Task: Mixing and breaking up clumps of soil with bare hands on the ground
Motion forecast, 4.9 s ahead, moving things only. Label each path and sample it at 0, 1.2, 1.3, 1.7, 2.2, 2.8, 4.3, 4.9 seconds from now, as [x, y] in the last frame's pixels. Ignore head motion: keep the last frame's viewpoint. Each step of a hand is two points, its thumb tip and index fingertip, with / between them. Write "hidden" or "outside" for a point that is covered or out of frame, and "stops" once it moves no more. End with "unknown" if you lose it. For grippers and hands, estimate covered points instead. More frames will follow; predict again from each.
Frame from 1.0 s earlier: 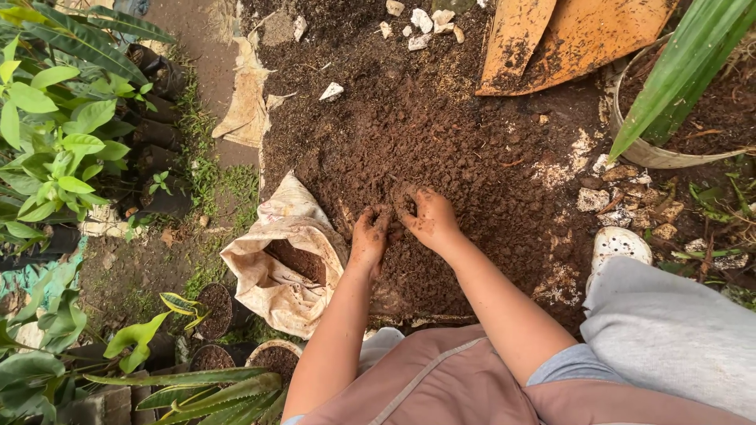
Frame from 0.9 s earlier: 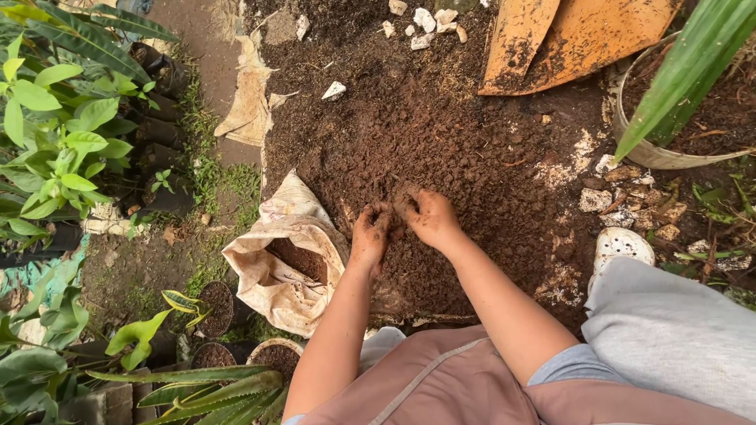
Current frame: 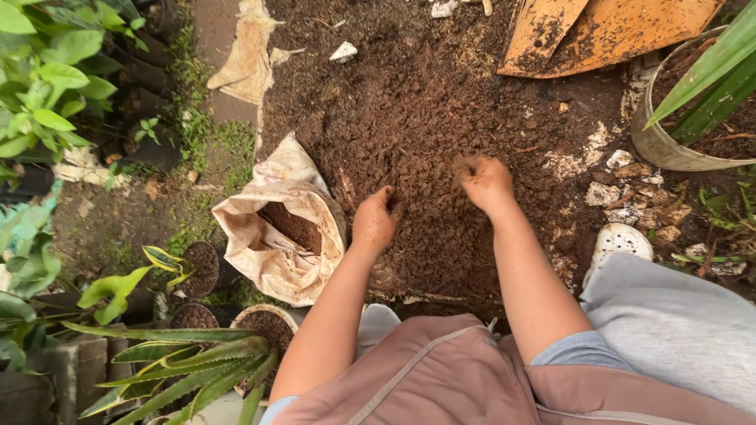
moist brown soil: [428, 171] [420, 169] [420, 168] [405, 186] [415, 204] [418, 168] [422, 180] [426, 173]
left hand: [399, 213]/[395, 192] [400, 241]/[394, 219] [394, 221]/[389, 204] [409, 200]/[398, 189] [425, 218]/[425, 217] [436, 221]/[436, 209] [450, 237]/[442, 219] [439, 239]/[425, 230]
right hand: [461, 172]/[459, 173] [463, 226]/[480, 229] [458, 212]/[469, 203] [423, 172]/[432, 151] [450, 253]/[452, 229] [458, 214]/[473, 196] [460, 217]/[464, 202] [488, 221]/[493, 207]

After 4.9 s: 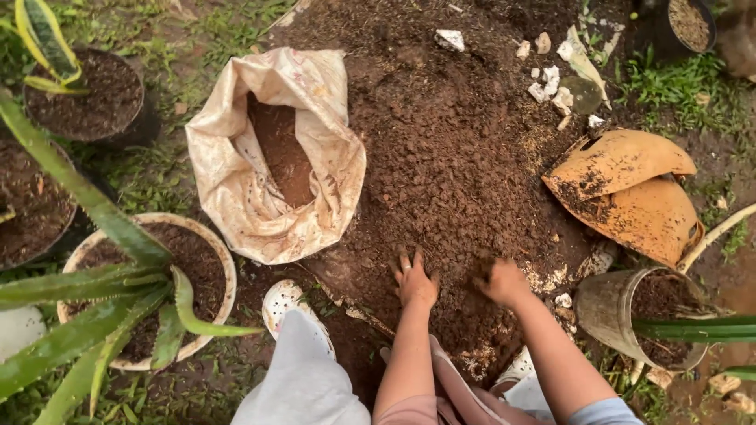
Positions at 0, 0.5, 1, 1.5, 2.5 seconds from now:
moist brown soil: [455, 207] [446, 198] [443, 209] stops
left hand: [435, 273]/[418, 253] [405, 260]/[400, 251] [416, 271]/[397, 256] [391, 260]/[389, 257] [392, 269]/[393, 259]
right hand: [473, 282]/[479, 272] [419, 244]/[419, 229] [453, 284]/[453, 269] [425, 251]/[433, 237] [438, 277]/[421, 261]

